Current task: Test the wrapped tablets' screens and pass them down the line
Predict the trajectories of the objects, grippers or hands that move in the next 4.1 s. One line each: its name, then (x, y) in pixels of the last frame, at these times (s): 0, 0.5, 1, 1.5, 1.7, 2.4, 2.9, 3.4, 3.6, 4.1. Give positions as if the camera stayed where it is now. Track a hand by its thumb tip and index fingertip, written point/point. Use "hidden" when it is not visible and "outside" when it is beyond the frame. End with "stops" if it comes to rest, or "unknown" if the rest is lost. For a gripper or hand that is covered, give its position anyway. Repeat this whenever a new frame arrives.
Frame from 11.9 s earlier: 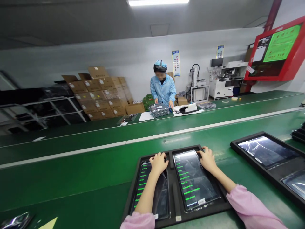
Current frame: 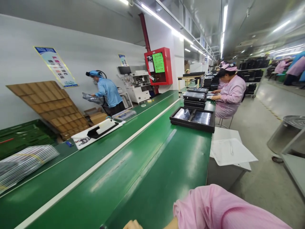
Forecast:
plastic-wrapped black tablet: hidden (119, 217) (162, 199) (166, 200) (159, 221) (158, 224) (157, 226) (157, 226) (157, 224) (157, 223)

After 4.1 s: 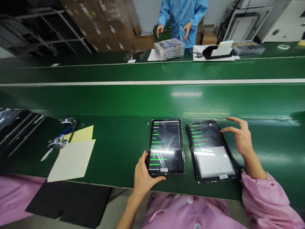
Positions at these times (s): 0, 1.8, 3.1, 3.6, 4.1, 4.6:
plastic-wrapped black tablet: (166, 147) (166, 147) (164, 145) (164, 152) (163, 153) (162, 155)
plastic-wrapped black tablet: (211, 150) (211, 150) hidden (207, 156) (204, 160) (204, 160)
left hand: (162, 174)/(144, 151) (143, 136)/(146, 126) (174, 124)/(174, 121) (172, 129)/(176, 123) (176, 120)/(178, 121) (180, 122)/(176, 126)
right hand: (236, 133)/(219, 133) (222, 135)/(211, 134) unknown

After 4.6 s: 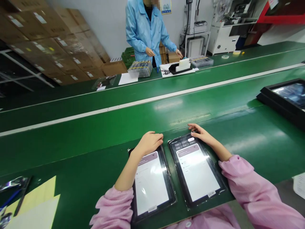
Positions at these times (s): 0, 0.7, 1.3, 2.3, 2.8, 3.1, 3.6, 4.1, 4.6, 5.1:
plastic-wrapped black tablet: (151, 181) (150, 180) (149, 175) (149, 174) (154, 158) (157, 150) (157, 150) (150, 177) (149, 182) (150, 181)
plastic-wrapped black tablet: (195, 169) (196, 169) (193, 174) (192, 172) (196, 147) (192, 159) (194, 154) (194, 156) (194, 159) (194, 159)
left hand: (161, 139)/(160, 144) (167, 145)/(171, 143) (151, 144)/(153, 137) (153, 146)/(155, 142) unknown
right hand: (191, 134)/(187, 126) (195, 124)/(197, 133) (191, 138)/(188, 127) (197, 135)/(203, 141) (191, 124)/(198, 132) (192, 124)/(197, 128) (191, 133)/(188, 127) unknown

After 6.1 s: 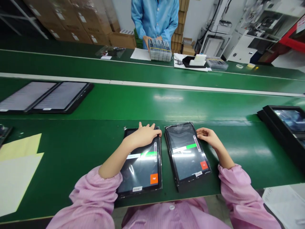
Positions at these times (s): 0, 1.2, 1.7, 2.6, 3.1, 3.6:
left hand: (156, 132)/(159, 137) (151, 133)/(159, 130) (113, 118)/(119, 119) (110, 173)/(108, 170) (116, 177)/(113, 164) (117, 178)/(115, 164)

